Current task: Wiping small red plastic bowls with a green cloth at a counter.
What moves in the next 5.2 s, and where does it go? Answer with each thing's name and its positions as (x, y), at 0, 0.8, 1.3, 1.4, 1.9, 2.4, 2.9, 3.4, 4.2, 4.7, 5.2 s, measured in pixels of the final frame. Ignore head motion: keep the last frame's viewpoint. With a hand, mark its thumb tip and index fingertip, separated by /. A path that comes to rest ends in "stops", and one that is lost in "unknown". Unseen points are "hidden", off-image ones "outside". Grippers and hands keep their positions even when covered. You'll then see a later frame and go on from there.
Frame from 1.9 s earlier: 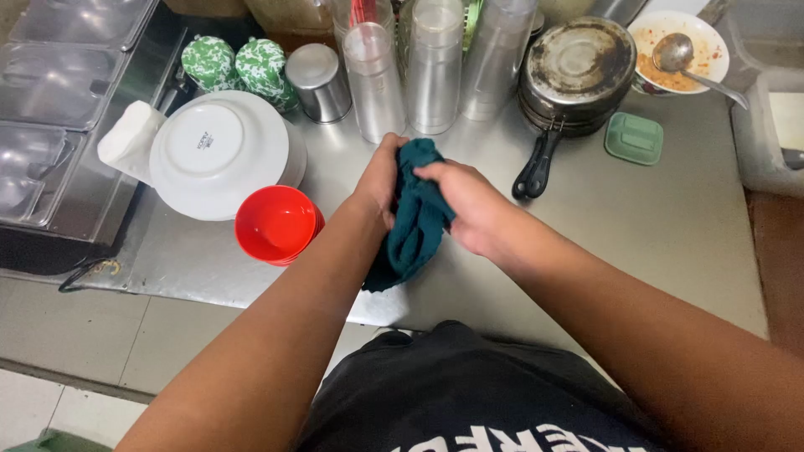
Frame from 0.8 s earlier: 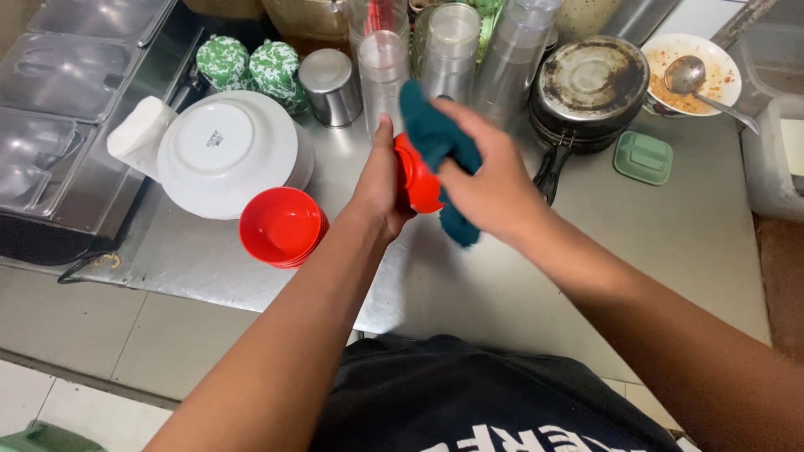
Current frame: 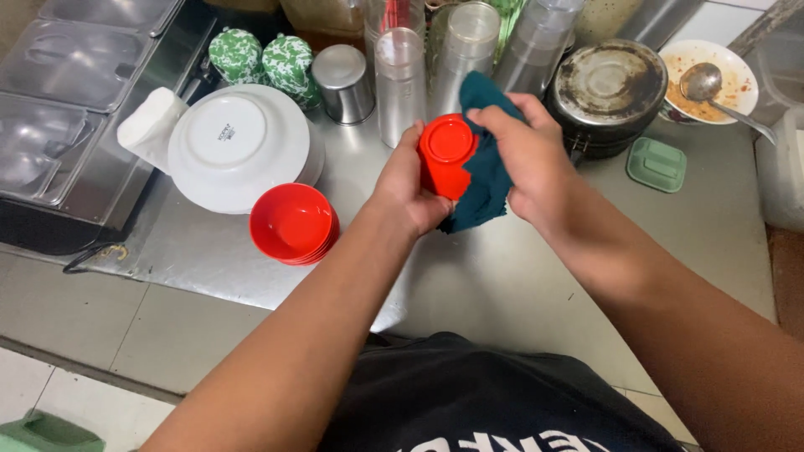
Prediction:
dark green cloth: (486, 157) (443, 133) (447, 133) (478, 177) (458, 148) (465, 197) (454, 154) (458, 191) (469, 187) (456, 189) (457, 202)
small red plastic bowl: (447, 156) (426, 175) (439, 179) (443, 170) (430, 154) (437, 175) (422, 170) (429, 171) (427, 164) (424, 166) (413, 179)
left hand: (418, 121)/(457, 125) (423, 114)/(444, 116) (423, 131)/(450, 125) (421, 125)/(452, 128) (418, 135)/(447, 126) (417, 143)/(445, 149) (382, 127)/(447, 133) (414, 117)/(454, 135) (400, 129)/(439, 131) (404, 137)/(443, 145) (392, 142)/(429, 150)
right hand: (477, 110)/(486, 99) (434, 170)/(433, 114) (433, 152)/(432, 115) (452, 117)/(450, 121) (433, 149)/(462, 121) (437, 150)/(452, 140) (433, 154)/(438, 137) (452, 113)/(440, 132) (461, 113)/(448, 136) (437, 119)/(435, 141) (428, 141)/(431, 149)

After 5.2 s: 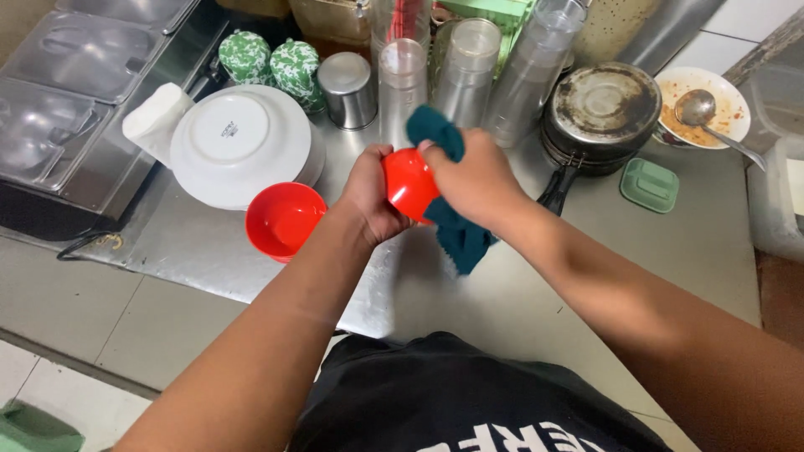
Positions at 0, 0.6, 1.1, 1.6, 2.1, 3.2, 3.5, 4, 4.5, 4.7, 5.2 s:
dark green cloth: (452, 207) (445, 205) (469, 188) (467, 195) (416, 174) (434, 194) (433, 192) (480, 223) (476, 239) (474, 245) (491, 234)
small red plastic bowl: (411, 183) (429, 157) (446, 175) (437, 161) (417, 142) (401, 148) (411, 135) (422, 171) (429, 187) (428, 205) (438, 189)
left hand: (391, 147)/(427, 156) (393, 125)/(431, 139) (438, 117)/(406, 142) (467, 153)/(443, 151) (392, 119)/(431, 142) (408, 107)/(440, 137) (390, 87)/(424, 130) (391, 115)/(430, 136) (402, 168)/(427, 178) (414, 165)/(429, 170) (409, 144)/(440, 157)
right hand: (426, 145)/(429, 155) (448, 128)/(430, 140) (454, 145)/(464, 136) (471, 142)/(456, 143) (390, 193)/(404, 192) (428, 125)/(409, 145) (402, 196)/(411, 178) (451, 132)/(438, 151) (466, 154)/(446, 175) (459, 164)/(442, 182) (475, 157)/(464, 171)

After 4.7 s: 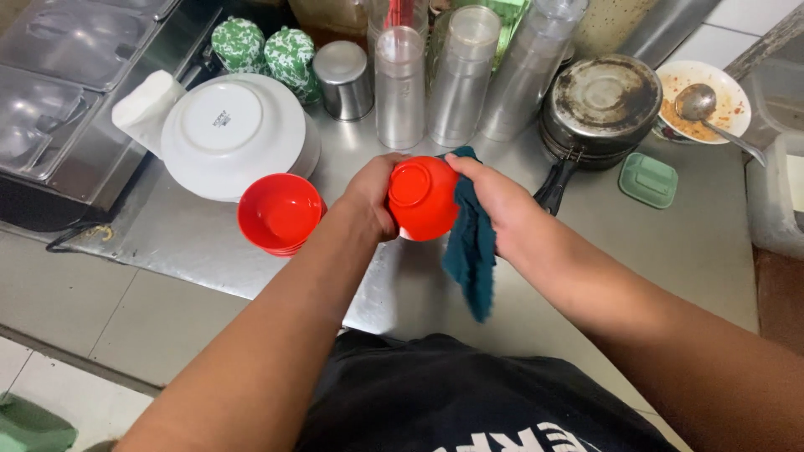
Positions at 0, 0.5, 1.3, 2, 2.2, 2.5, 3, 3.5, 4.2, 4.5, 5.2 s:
dark green cloth: (470, 239) (488, 227) (433, 198) (468, 204) (409, 159) (468, 218) (421, 183) (483, 232) (512, 295) (493, 286) (493, 286)
small red plastic bowl: (423, 197) (433, 180) (398, 174) (417, 176) (410, 194) (420, 174) (409, 180) (398, 187) (393, 195) (399, 198) (386, 183)
left hand: (409, 155)/(425, 161) (404, 134)/(436, 147) (366, 143)/(397, 144) (388, 141)/(414, 153) (403, 145)/(428, 145) (380, 146)/(406, 147) (398, 162)/(414, 167) (355, 156)/(383, 163) (352, 168)/(385, 171) (365, 169)/(407, 168) (384, 169)/(358, 176)
right hand: (455, 155)/(437, 173) (472, 148)/(460, 162) (424, 187)/(425, 160) (444, 142)/(438, 135) (420, 181)/(400, 145) (463, 164)/(452, 169) (408, 159)/(408, 131) (464, 176)/(476, 142) (474, 296)/(484, 230) (417, 173)/(424, 166) (388, 163)/(394, 168)

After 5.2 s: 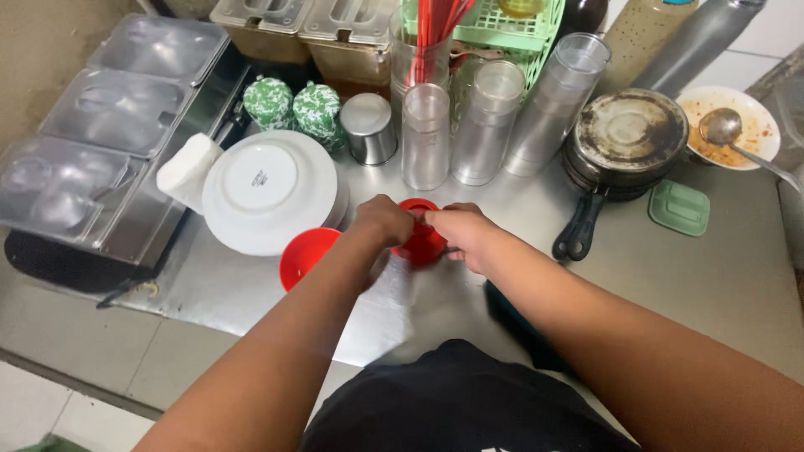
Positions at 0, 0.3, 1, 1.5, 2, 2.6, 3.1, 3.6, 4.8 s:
dark green cloth: (521, 329) (521, 329) (521, 329) (521, 329) (521, 329) (521, 329) (521, 329) (524, 300) (467, 285)
small red plastic bowl: (420, 234) (407, 231) (392, 209) stops
small red plastic bowl: (308, 256) (308, 256) (308, 256) (308, 256) (322, 277) (318, 217) (460, 241) (466, 277) (438, 258)
left hand: (417, 219)/(391, 225) (401, 219)/(388, 221) (382, 211)/(369, 204) (340, 187)/(338, 182) (296, 274)/(287, 267) (267, 191)/(313, 215) (433, 199)/(471, 225) (457, 246)/(465, 249) (432, 225)/(446, 222)
right hand: (424, 218)/(428, 220) (407, 215)/(411, 221) (397, 193)/(401, 202) (373, 224)/(382, 233) (359, 276)/(372, 261) (363, 206)/(367, 198) (500, 243)/(508, 233) (508, 317)/(544, 280) (471, 236)/(455, 243)

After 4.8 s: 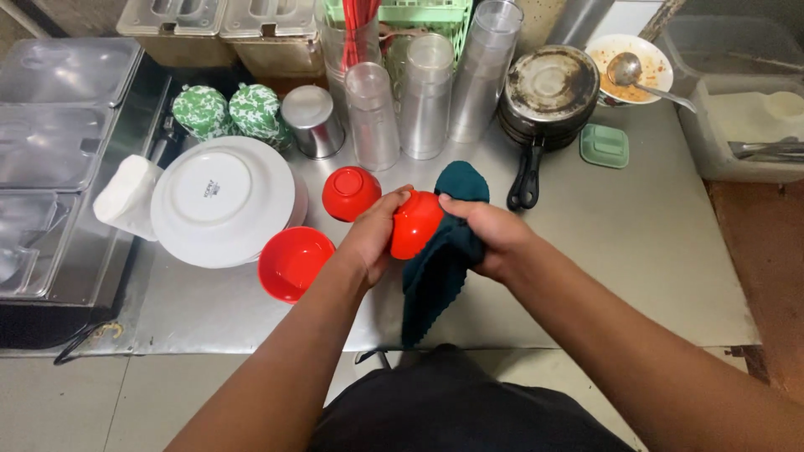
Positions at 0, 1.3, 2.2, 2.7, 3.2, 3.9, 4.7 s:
dark green cloth: (446, 249) (469, 236) (462, 242) (469, 243) (456, 242) (466, 240) (471, 208)
small red plastic bowl: (416, 223) (426, 202) (424, 171) (421, 208) (420, 204) (434, 223) (429, 203)
left hand: (403, 193)/(415, 189) (407, 151)/(446, 171) (400, 159)/(436, 165) (403, 179)/(438, 189) (413, 181)/(446, 193) (418, 183)/(443, 198) (426, 180)/(453, 204)
right hand: (444, 196)/(429, 207) (442, 192)/(436, 193) (453, 225)/(437, 201) (469, 270)/(431, 204) (448, 216)/(435, 211) (458, 236)/(445, 204) (475, 175)/(465, 154)

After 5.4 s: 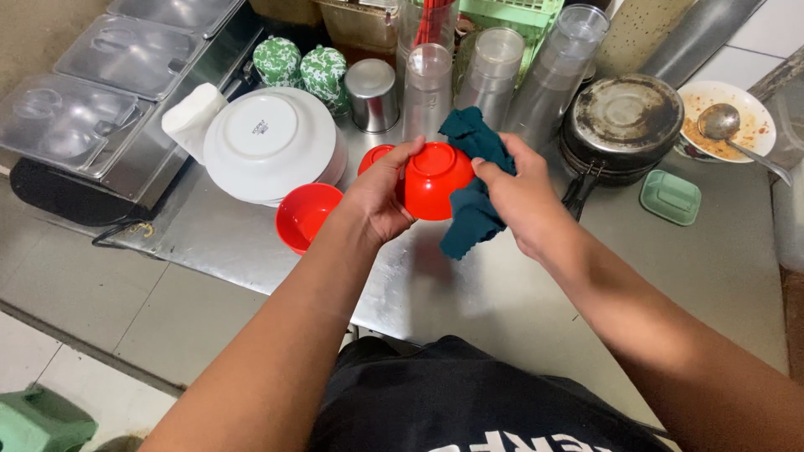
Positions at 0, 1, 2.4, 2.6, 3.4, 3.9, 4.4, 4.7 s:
dark green cloth: (475, 186) (433, 161) (451, 213) (433, 174) (447, 191) (435, 184) (419, 155) (447, 216)
small red plastic bowl: (437, 181) (433, 205) (420, 193) (414, 197) (420, 201) (421, 203) (424, 197) (427, 175)
left hand: (415, 136)/(438, 146) (422, 154)/(446, 162) (389, 168)/(412, 160) (391, 165)/(414, 163) (399, 152)/(423, 159) (411, 162)/(431, 163) (414, 146)/(435, 154) (397, 136)/(417, 142)
right hand: (476, 161)/(474, 142) (460, 183)/(432, 151) (465, 178)/(475, 155) (445, 181)/(441, 146) (455, 169)/(442, 147) (451, 172)/(441, 145) (440, 157)/(419, 131) (469, 175)/(473, 161)

